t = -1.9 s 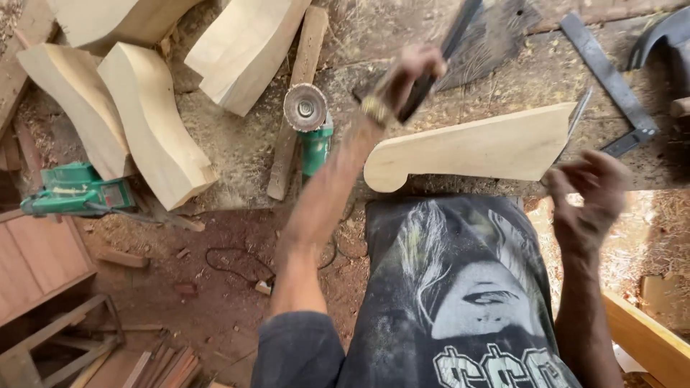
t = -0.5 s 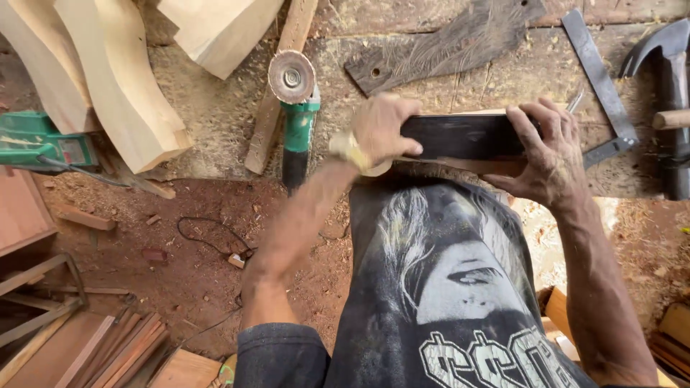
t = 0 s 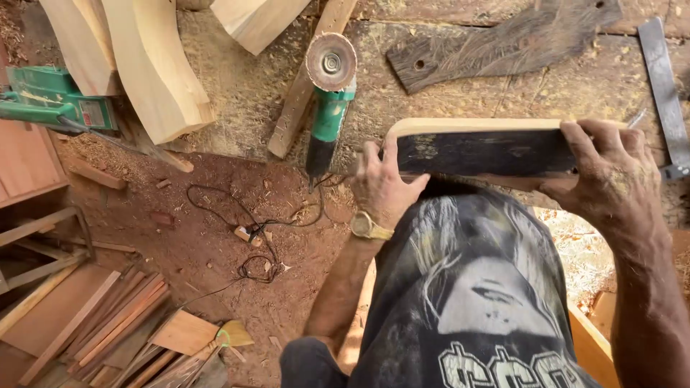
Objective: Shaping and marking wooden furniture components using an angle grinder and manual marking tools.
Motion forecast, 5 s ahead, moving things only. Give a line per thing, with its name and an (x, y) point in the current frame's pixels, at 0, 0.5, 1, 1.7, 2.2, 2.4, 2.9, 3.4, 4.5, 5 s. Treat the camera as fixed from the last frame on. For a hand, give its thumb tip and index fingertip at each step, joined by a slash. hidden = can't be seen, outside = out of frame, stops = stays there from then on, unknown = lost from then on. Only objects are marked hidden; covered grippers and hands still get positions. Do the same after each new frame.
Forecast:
black flat wooden template: (491, 154) (494, 147) (493, 150) (494, 143) (492, 143) (493, 144) (484, 131) (475, 130) (471, 135) (475, 140)
left hand: (430, 181)/(392, 130) (428, 173)/(386, 135) (426, 172)/(404, 121) (430, 170)/(410, 120) (425, 158)/(386, 131) (411, 152)/(390, 148) (398, 142)/(380, 139) (395, 143)/(379, 140) (395, 147)/(374, 141) (399, 149)/(372, 132)
right hand: (545, 193)/(568, 128) (552, 180)/(577, 126) (542, 189)/(577, 123) (544, 179)/(572, 120) (554, 178)/(576, 118) (564, 179)/(588, 126) (571, 170)/(590, 116) (565, 165)/(572, 108) (557, 168)/(567, 112) (555, 175)/(579, 121)

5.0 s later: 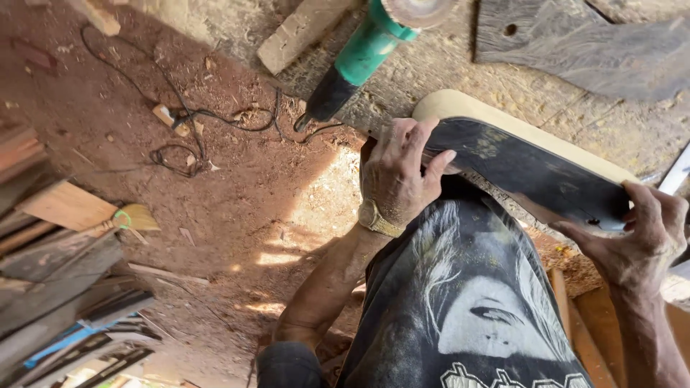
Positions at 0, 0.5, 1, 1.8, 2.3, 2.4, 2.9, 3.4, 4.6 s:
black flat wooden template: (530, 172) (538, 176) (532, 180) (520, 182) (528, 178) (528, 181) (535, 182) (545, 184) (523, 184)
pen with black cap: (653, 187) (653, 187) (653, 187) (653, 187) (653, 187) (653, 187) (653, 187) (659, 221) (640, 216)
left hand: (453, 155)/(431, 117) (446, 161)/(455, 122) (449, 177)/(453, 123) (471, 180)/(498, 164) (538, 212)/(562, 201) (534, 212)/(560, 202) (531, 226)/(567, 200) (537, 223)/(569, 199) (528, 236)/(574, 212)
right hand: (564, 226)/(628, 194) (554, 226)/(619, 186) (549, 228)/(610, 185) (544, 230)/(612, 190) (550, 228)/(623, 192) (552, 232)/(635, 193) (590, 184)/(594, 198) (620, 215)/(653, 202) (590, 207)/(610, 201)

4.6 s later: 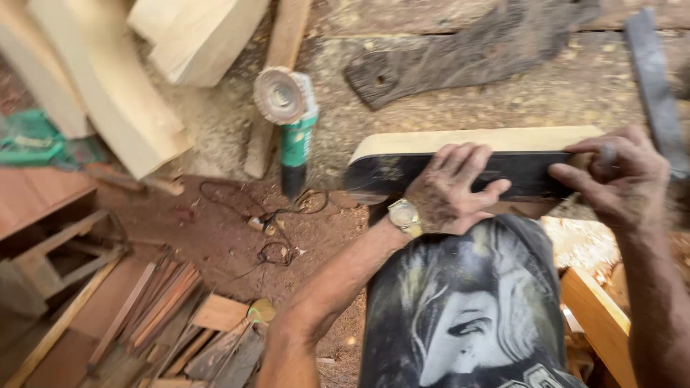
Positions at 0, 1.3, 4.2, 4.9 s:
black flat wooden template: (469, 175) (485, 185) (448, 162) (459, 177)
pen with black cap: (607, 157) hidden hidden (291, 169)
left hand: (488, 220)/(506, 184) (460, 205)/(476, 182) (466, 177)/(460, 189) (453, 175)/(450, 189)
right hand: (565, 167)/(581, 153) (579, 181)/(594, 160) (464, 121)/(477, 115) (296, 196)/(303, 194)

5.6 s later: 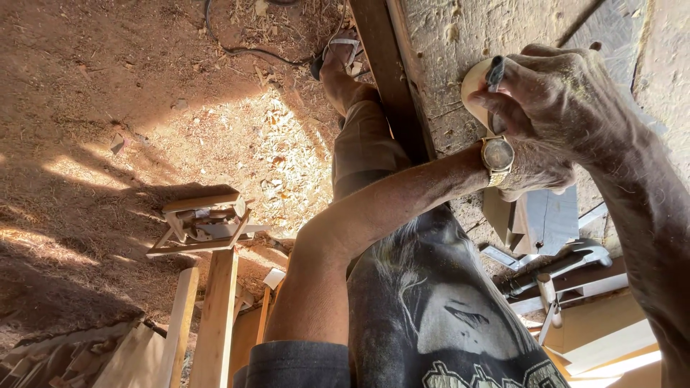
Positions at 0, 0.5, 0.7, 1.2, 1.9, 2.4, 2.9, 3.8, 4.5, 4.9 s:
black flat wooden template: (544, 199) (529, 199) (517, 200) (509, 204) (494, 179) (503, 179) (503, 171) stops
pen with black cap: (495, 82) (516, 64) (512, 74) (537, 72) (593, 277) (526, 264) (508, 252) (519, 253) (520, 251) (513, 271)
left hand: (447, 192)/(445, 197) (433, 197)/(435, 201) (467, 196)/(471, 200) (480, 194)/(490, 198) (468, 190)/(508, 181) (471, 175)/(519, 178) (467, 167)/(516, 171) (467, 166)/(513, 172) stops
right hand: (483, 109)/(481, 91) (481, 96)/(498, 76) (480, 89)/(493, 77) (494, 103)/(501, 92) (597, 261)/(590, 249) (531, 248)/(533, 249) (523, 239)/(516, 242) (530, 237)/(527, 234) (530, 234)/(529, 232) (521, 254)/(524, 252)

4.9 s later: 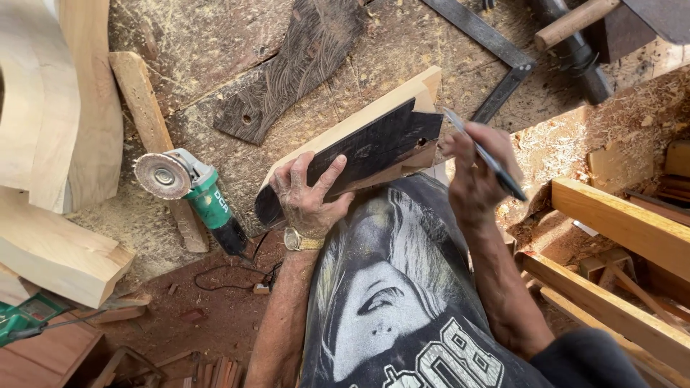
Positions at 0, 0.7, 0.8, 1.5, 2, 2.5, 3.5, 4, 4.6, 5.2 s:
black flat wooden template: (356, 155) (366, 162) (366, 162) (366, 159) (364, 163) (364, 153) (367, 147) (369, 149) (372, 158) (372, 177)
pen with black cap: (485, 155) (434, 210) (432, 209) (429, 206) (513, 128) (476, 107) (451, 192) (453, 203) (504, 197) (491, 221)
right hand: (460, 141)/(460, 133) (418, 192)/(425, 188) (416, 192)/(422, 188) (413, 190)/(419, 185) (490, 116)/(488, 112) (440, 104)/(446, 101) (427, 186)/(430, 175) (439, 196)/(434, 184) (486, 182)/(490, 176) (489, 214)/(483, 212)

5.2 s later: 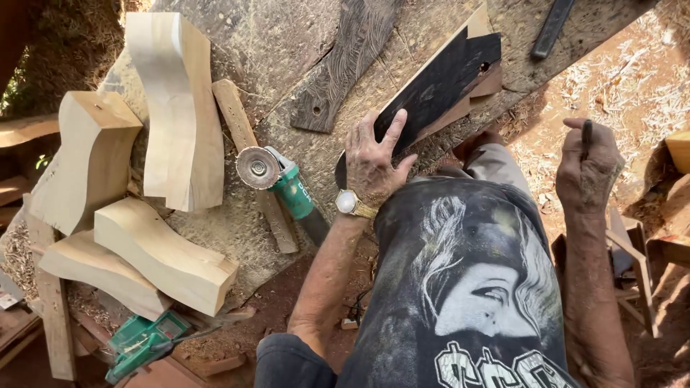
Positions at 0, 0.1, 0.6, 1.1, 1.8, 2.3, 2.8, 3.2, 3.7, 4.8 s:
black flat wooden template: (425, 99) (425, 97) (432, 95) (359, 53) (362, 38) stops
pen with black cap: (585, 138) (577, 136) (581, 7) (619, 66) (649, 193) (485, 147) (490, 129) stops
metal try square: (553, 24) (553, 24) (555, 13) (564, 21) (614, 93) (481, 91) (485, 84) (483, 85) (482, 82) (478, 80)
left hand: (414, 161)/(402, 109) (412, 163)/(392, 109) (396, 166)/(370, 123) (353, 124)/(321, 99) (472, 70)/(462, 49) (492, 34)/(462, 39) (483, 23)/(467, 38) (476, 25)/(453, 45) (472, 26)/(456, 41) (468, 27)/(453, 40)
right hand: (579, 131)/(572, 133) (553, 137)/(566, 122) (538, 34)/(576, 27) (573, 85)/(592, 76) (614, 177)/(602, 176) (466, 150)/(467, 141) (473, 129)/(471, 127) (474, 126)/(472, 126) stops

